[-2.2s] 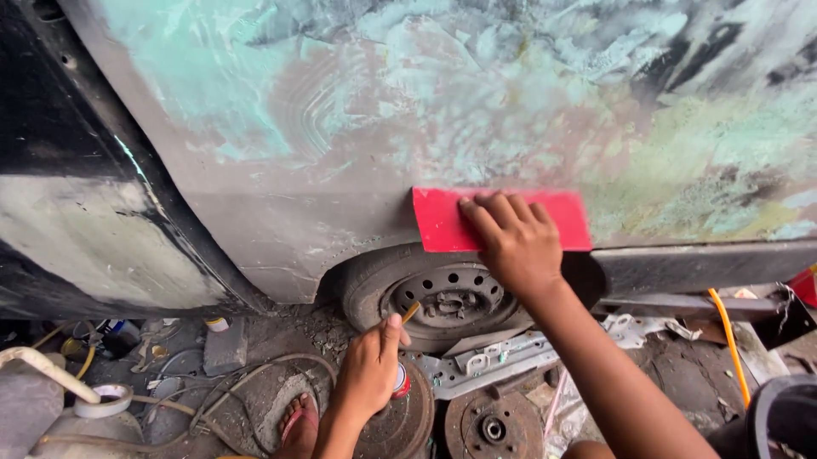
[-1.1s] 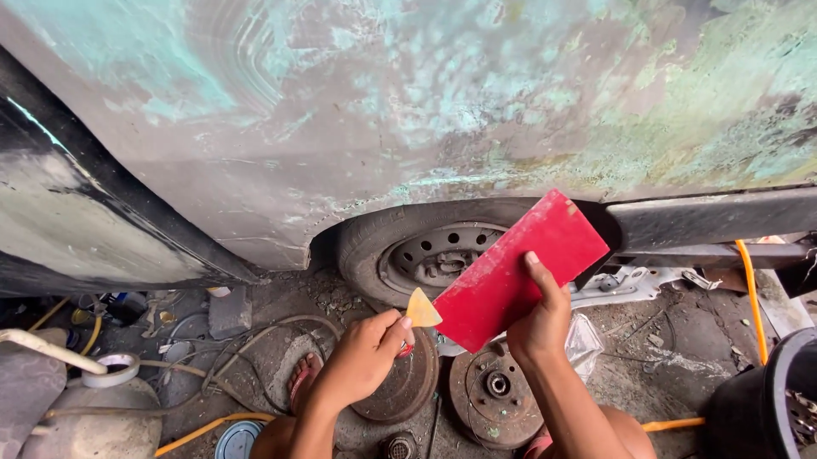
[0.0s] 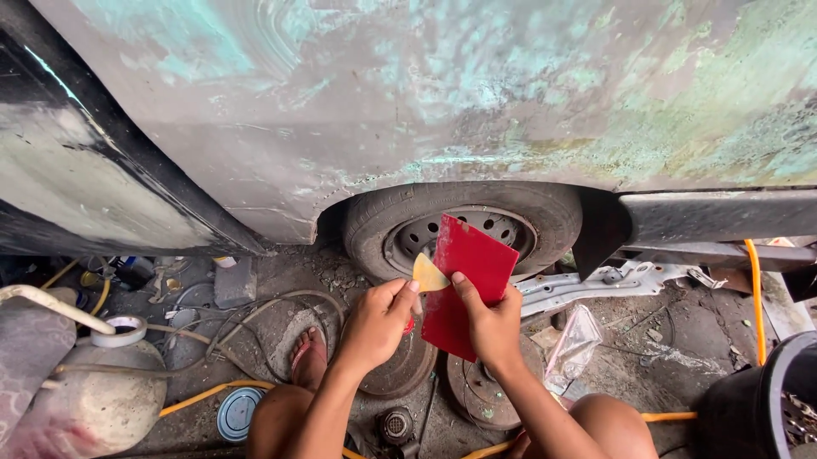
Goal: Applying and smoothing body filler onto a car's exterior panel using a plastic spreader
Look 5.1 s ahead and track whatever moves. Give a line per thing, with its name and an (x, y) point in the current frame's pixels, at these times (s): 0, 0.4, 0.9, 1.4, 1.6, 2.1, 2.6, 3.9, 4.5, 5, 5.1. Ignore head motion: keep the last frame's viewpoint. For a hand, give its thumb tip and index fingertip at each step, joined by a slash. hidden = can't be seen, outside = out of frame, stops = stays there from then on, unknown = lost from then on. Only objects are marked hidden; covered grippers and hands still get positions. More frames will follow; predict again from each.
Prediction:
red rectangular plastic spreader: (467, 286) (461, 285) (450, 287) (441, 282) (488, 281) (538, 278) (566, 280) (571, 291) (546, 293) (511, 298) (506, 303)
small yellow putty knife: (426, 277) (420, 274) (409, 260) (386, 247) (404, 252) (482, 313) (505, 362) (513, 349) (507, 335) (494, 319) (492, 314)
left hand: (412, 283)/(417, 316) (408, 284)/(418, 314) (395, 266)/(406, 296) (377, 259)/(394, 285) (389, 266)/(406, 291) (468, 324)/(462, 331) (501, 376)/(477, 368) (516, 361)/(483, 372) (507, 349)/(478, 367) (495, 332)/(482, 355) (494, 329)/(481, 352)
right hand: (446, 276)/(455, 291) (445, 282)/(451, 292) (442, 281)/(444, 291) (448, 298)/(448, 283) (479, 261)/(492, 246) (551, 235)/(520, 249) (561, 249)/(528, 232) (572, 258)/(536, 250) (541, 260)/(505, 258) (497, 262)/(479, 274) (492, 262)/(485, 264)

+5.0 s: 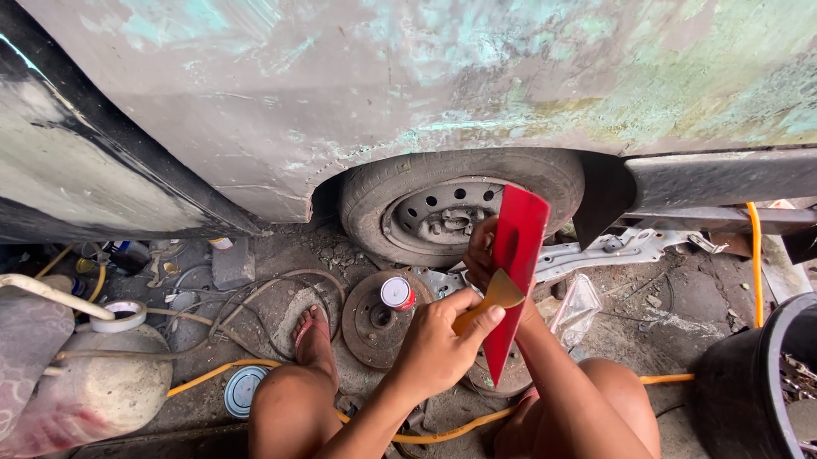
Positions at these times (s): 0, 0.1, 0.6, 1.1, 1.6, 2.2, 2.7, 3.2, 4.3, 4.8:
red rectangular plastic spreader: (514, 274) (509, 279) (521, 260) (473, 286) (511, 256) (486, 281) (516, 260) (483, 268) (514, 247) (432, 270)
small yellow putty knife: (498, 296) (495, 291) (496, 290) (437, 258) (461, 283) (439, 245) (395, 222) (418, 253) (414, 236) (407, 213)
left hand: (499, 310)/(486, 333) (497, 306)/(485, 330) (493, 303)/(475, 326) (444, 264)/(445, 286) (459, 294)/(445, 306) (434, 262)/(442, 285) (388, 247)/(401, 252) (392, 250)/(424, 253) (396, 249)/(401, 251) (400, 249)/(402, 221)
right hand: (500, 237)/(481, 250) (493, 237)/(487, 240) (537, 206)/(502, 231) (476, 239)/(462, 244) (523, 205)/(513, 227) (478, 236)/(478, 234) (518, 217)/(518, 227) (506, 215)/(501, 216) (512, 226)/(514, 223) (449, 277)/(417, 249)

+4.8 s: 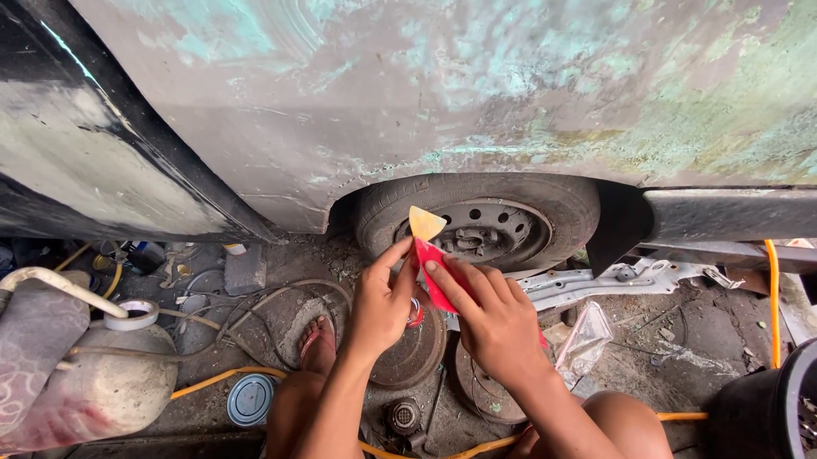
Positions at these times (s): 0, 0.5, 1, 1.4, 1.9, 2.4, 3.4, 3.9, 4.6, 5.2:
red rectangular plastic spreader: (447, 283) (448, 276) (465, 251) (489, 223) (494, 194) (482, 202) (482, 202) (479, 195) (483, 190) (496, 193)
small yellow putty knife: (424, 227) (436, 229) (456, 208) (474, 154) (477, 142) (459, 159) (475, 155) (475, 156) (483, 156) (474, 160)
left hand: (415, 262)/(418, 235) (423, 267)/(426, 239) (440, 246)/(450, 224) (459, 191)/(478, 178) (465, 190)/(480, 178) (451, 192)/(461, 176) (457, 180)/(470, 178) (462, 190)/(469, 181) (458, 198)/(468, 188) (458, 205)/(473, 199)
right hand: (464, 292)/(433, 262) (471, 289)/(446, 258) (478, 269)/(465, 239) (487, 225)/(463, 194) (491, 198)/(462, 170) (489, 213)/(470, 185) (490, 212)/(459, 179) (479, 200)/(455, 171) (473, 186)/(458, 164) (483, 189)/(466, 166)

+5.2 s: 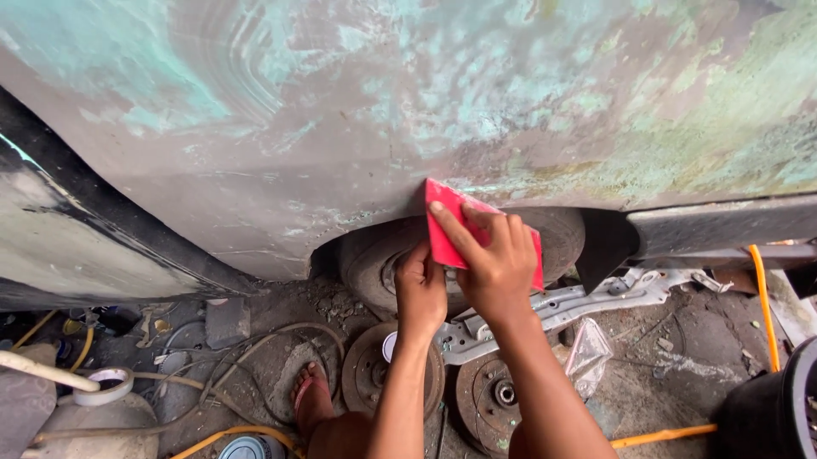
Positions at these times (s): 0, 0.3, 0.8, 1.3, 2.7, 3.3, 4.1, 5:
red rectangular plastic spreader: (476, 235) (491, 242) (476, 248) (471, 237) (543, 367) (529, 376) (501, 356) (500, 354)
small yellow putty knife: (451, 200) (447, 203) (452, 199) (457, 196) (486, 332) (491, 337) (451, 321) (451, 317)
left hand: (439, 246)/(454, 237) (441, 230)/(458, 224) (436, 228)/(451, 219) (435, 230)/(449, 218) (464, 340)/(471, 352) (474, 347)/(475, 343) (433, 337)/(444, 344) (440, 333)/(450, 324)
right hand: (462, 231)/(442, 210) (495, 246)/(471, 223) (481, 251)/(442, 221) (469, 235)/(441, 213) (542, 279)/(531, 310) (526, 293)/(516, 311) (521, 283)/(508, 287) (514, 292)/(511, 291)

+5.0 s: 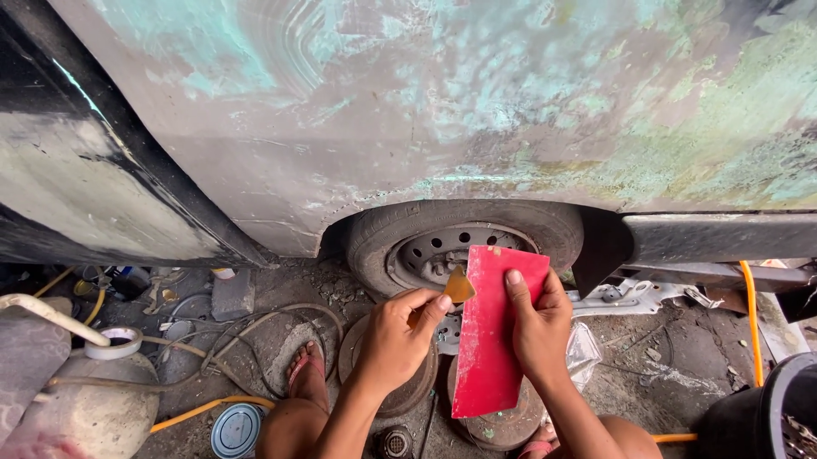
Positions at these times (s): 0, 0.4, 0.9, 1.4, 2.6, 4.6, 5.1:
red rectangular plastic spreader: (498, 330) (491, 326) (482, 315) (484, 327) (489, 298) (738, 11) (555, 175)
small yellow putty knife: (457, 289) (417, 255) (434, 252) (434, 260) (437, 272) (420, 252) (423, 255)
left hand: (447, 300)/(455, 298) (407, 276)/(412, 277) (403, 286)/(424, 245) (394, 300)/(426, 260) (426, 290)/(445, 293) (395, 291)/(403, 258) (396, 295)/(404, 261)
right hand: (516, 275)/(513, 275) (495, 276)/(498, 267) (491, 280)/(497, 267) (483, 292)/(490, 278) (485, 297)/(485, 287) (756, 30)/outside (524, 178)/(481, 156)

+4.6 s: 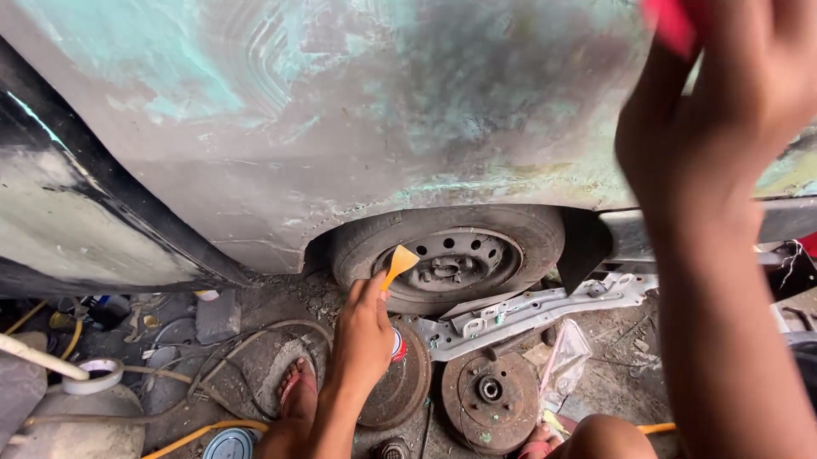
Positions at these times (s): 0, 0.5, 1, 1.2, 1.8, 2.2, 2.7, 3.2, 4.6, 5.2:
red rectangular plastic spreader: (674, 20) (522, 182) (476, 166) (456, 159) (483, 194) (496, 211) (583, 20) (473, 261) (581, 216) (545, 218)
small yellow putty knife: (400, 264) (402, 267) (399, 268) (401, 272) (397, 274) (396, 270) (377, 265) (368, 275) (333, 261) (332, 267)
left hand: (377, 306)/(383, 272) (378, 310)/(384, 274) (374, 311)/(380, 276) (373, 317)/(381, 281) (375, 308)/(382, 285) (374, 304)/(380, 281) (369, 294)/(365, 278) (355, 298)/(357, 289) (334, 287)/(355, 287) (332, 294)/(355, 293)
right hand: (692, 37)/outside (493, 187)/(448, 167) unknown

